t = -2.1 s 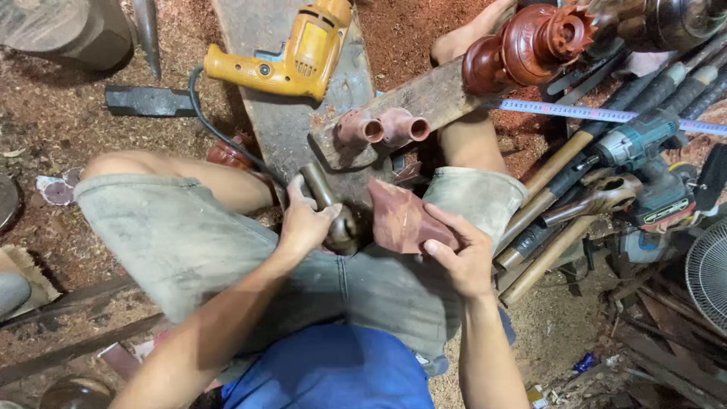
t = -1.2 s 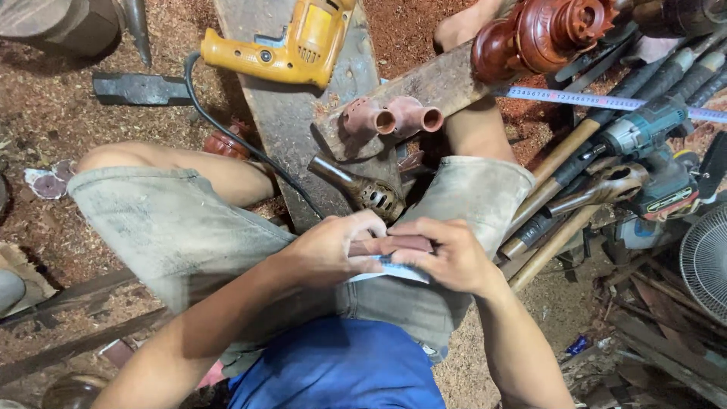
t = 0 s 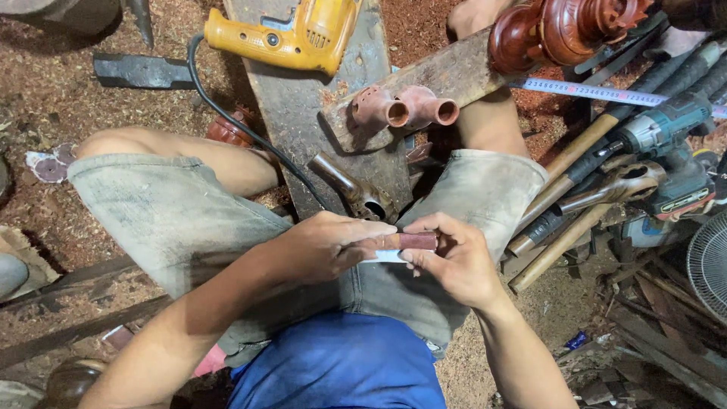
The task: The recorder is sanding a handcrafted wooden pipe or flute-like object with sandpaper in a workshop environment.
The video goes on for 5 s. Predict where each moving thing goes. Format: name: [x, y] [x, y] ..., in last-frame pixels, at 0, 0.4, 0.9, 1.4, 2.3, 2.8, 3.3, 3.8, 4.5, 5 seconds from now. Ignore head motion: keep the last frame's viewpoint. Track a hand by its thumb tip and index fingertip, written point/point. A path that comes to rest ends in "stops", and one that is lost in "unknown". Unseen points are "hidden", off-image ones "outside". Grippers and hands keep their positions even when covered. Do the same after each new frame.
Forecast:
dark carved wooden pipe: [353, 190] [353, 190] [353, 190] [353, 190] [196, 264] [154, 235] [185, 229] [212, 205] [248, 199] [227, 186]
reddish sandpaper sheet: [395, 244] [396, 235] [392, 230] [401, 240] [387, 311] [289, 313] [328, 283] [368, 252] hidden hidden
left hand: [372, 253]/[392, 229] [394, 259]/[397, 225] [397, 249]/[400, 221] [380, 242]/[376, 228] [234, 242]/[172, 238] [195, 233]/[157, 237] [237, 235]/[204, 234] [195, 283]/[177, 122] [192, 175]/[253, 168] [151, 168]/[238, 157]
right hand: [407, 255]/[407, 232] [418, 245]/[416, 241] [403, 244]/[400, 212] [399, 255]/[406, 233] [419, 317]/[426, 295] [314, 339]/[321, 325] [330, 283]/[332, 268] [351, 247]/[360, 246] [366, 261]/[364, 263] [369, 260]/[364, 273]

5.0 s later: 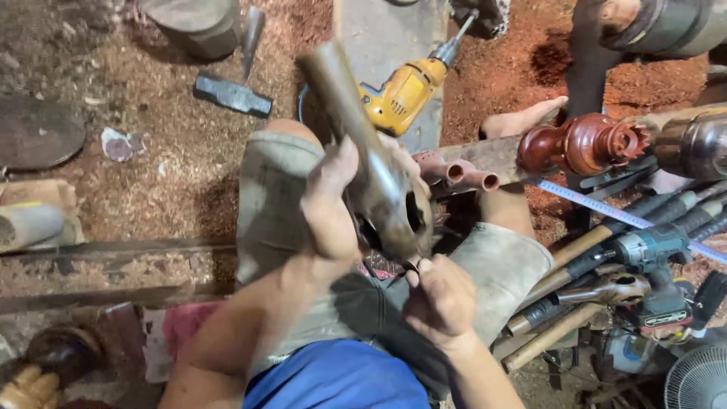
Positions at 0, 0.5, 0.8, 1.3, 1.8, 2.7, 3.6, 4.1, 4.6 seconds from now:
dark carved wooden pipe: [373, 165] [378, 177] [371, 175] [368, 180] [379, 184] [379, 186] [370, 201] [356, 193] [364, 188]
reddish sandpaper sheet: hidden hidden hidden hidden hidden [430, 280] [451, 268] [429, 262] [453, 263]
left hand: [335, 136]/[389, 147] [346, 156]/[385, 158] [337, 151]/[380, 158] [339, 167]/[380, 159] [358, 191]/[391, 171] [377, 167]/[391, 169] [368, 198]/[379, 176] [352, 183]/[368, 166] [363, 173]/[380, 158]
right hand: [426, 267]/[430, 270] [416, 274]/[419, 279] [424, 283]/[422, 275] [431, 292]/[425, 290] [438, 292]/[455, 282] [434, 271]/[439, 269] [443, 256]/[452, 241] [434, 258]/[431, 264] [432, 261]/[429, 255]

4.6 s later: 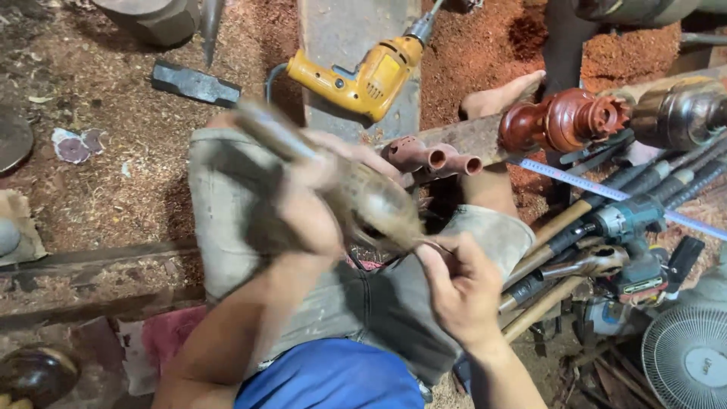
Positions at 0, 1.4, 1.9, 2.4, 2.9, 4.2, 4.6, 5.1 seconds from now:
dark carved wooden pipe: [341, 184] [341, 181] [254, 199] [232, 227] [265, 171] [279, 219] [280, 205] [291, 182]
reddish sandpaper sheet: [438, 252] [427, 247] [464, 262] [425, 262] [382, 235] hidden [382, 228] [390, 235]
left hand: [338, 168]/[355, 151] [333, 176]/[354, 150] [258, 208]/[280, 169] [218, 254]/[254, 200] [174, 140]/[244, 128] [228, 157]/[293, 188] [229, 145]/[292, 178] [227, 138]/[285, 145]
right hand: [417, 252]/[414, 246] [418, 238]/[419, 236] [476, 279]/[478, 273] [435, 275]/[441, 269] [384, 240]/[391, 237] [365, 243]/[369, 223] [380, 233]/[386, 228] [386, 234]/[388, 218]

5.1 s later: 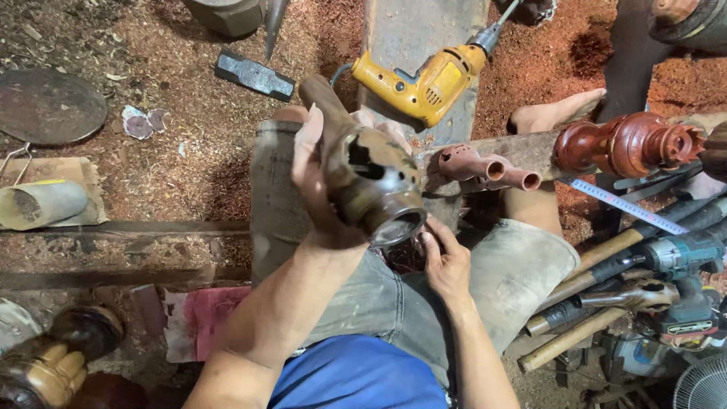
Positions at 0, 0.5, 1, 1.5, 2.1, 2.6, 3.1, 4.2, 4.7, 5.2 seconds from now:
dark carved wooden pipe: [361, 165] [366, 156] [365, 170] [412, 209] [421, 204] [438, 197] [449, 193] [331, 155] [308, 160] [337, 173]
reddish sandpaper sheet: [429, 235] [433, 240] [459, 275] [480, 295] [472, 299] [462, 303] [462, 295] [409, 240] [395, 228] [384, 195]
left hand: [306, 114]/[363, 127] [306, 113]/[367, 124] [321, 147]/[368, 137] [398, 206]/[434, 181] [428, 188]/[446, 178] [445, 169]/[463, 177] [456, 160]/[470, 165] [348, 142]/[352, 149] [303, 178]/[331, 166] [345, 204]/[357, 185]
right hand: [426, 233]/[429, 218] [445, 247]/[444, 226] [477, 289]/[480, 274] [483, 293]/[491, 281] [466, 301]/[461, 290] [458, 321]/[441, 265] [460, 311]/[438, 257] [433, 274]/[432, 251] [405, 251]/[413, 237] [324, 285]/[345, 232]

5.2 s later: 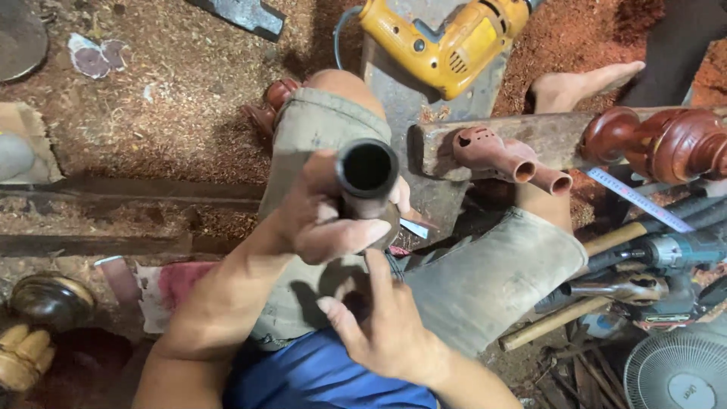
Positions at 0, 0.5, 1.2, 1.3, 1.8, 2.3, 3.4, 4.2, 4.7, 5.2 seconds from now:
dark carved wooden pipe: [366, 187] [431, 175] [448, 188] [451, 180] [443, 192] [446, 211] [412, 200] [412, 208] [366, 184] [388, 215]
left hand: [374, 230]/[390, 206] [457, 188]/[432, 160] [470, 212]/[434, 188] [467, 208]/[425, 191] [466, 196]/[445, 178] [472, 225]/[445, 197] [427, 162]/[427, 150] [421, 200]/[414, 174] [297, 113]/[355, 125] [338, 103]/[409, 152]
right hand: [332, 297]/[361, 240] [399, 257]/[389, 246] [421, 287]/[395, 248] [429, 290]/[397, 244] [454, 313]/[411, 239] [416, 314]/[402, 261] [476, 324]/[479, 280] [393, 325]/[424, 246] [417, 251]/[434, 225] [404, 226]/[417, 196]

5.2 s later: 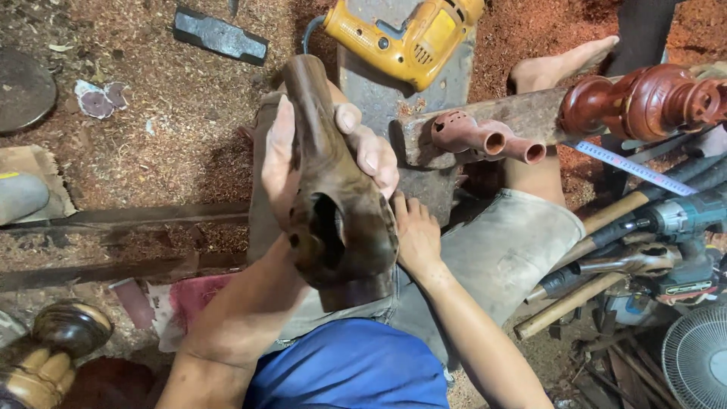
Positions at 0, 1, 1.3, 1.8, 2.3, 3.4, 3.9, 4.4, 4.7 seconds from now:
dark carved wooden pipe: [332, 193] [348, 187] [360, 192] [322, 165] [290, 150] [331, 155] [312, 143] [301, 168] [318, 162]
reddish sandpaper sheet: hidden [411, 244] [423, 248] [451, 256] [358, 190] [289, 210] [313, 223] [317, 222] [297, 234]
left hand: [276, 101]/[342, 133] [315, 110]/[361, 105] [324, 121]/[359, 123] [321, 124]/[322, 110] [311, 212]/[273, 149] [294, 216]/[282, 219] [324, 224]/[325, 225] [326, 218]/[318, 223] [311, 250]/[307, 211]
right hand: [389, 224]/[399, 193] [422, 259]/[421, 240] [399, 242]/[396, 228] [475, 261]/[454, 221] [327, 230]/[358, 173] [377, 187]/[374, 151] [371, 177]/[375, 152] [368, 204]/[369, 179] [380, 203]/[394, 177]

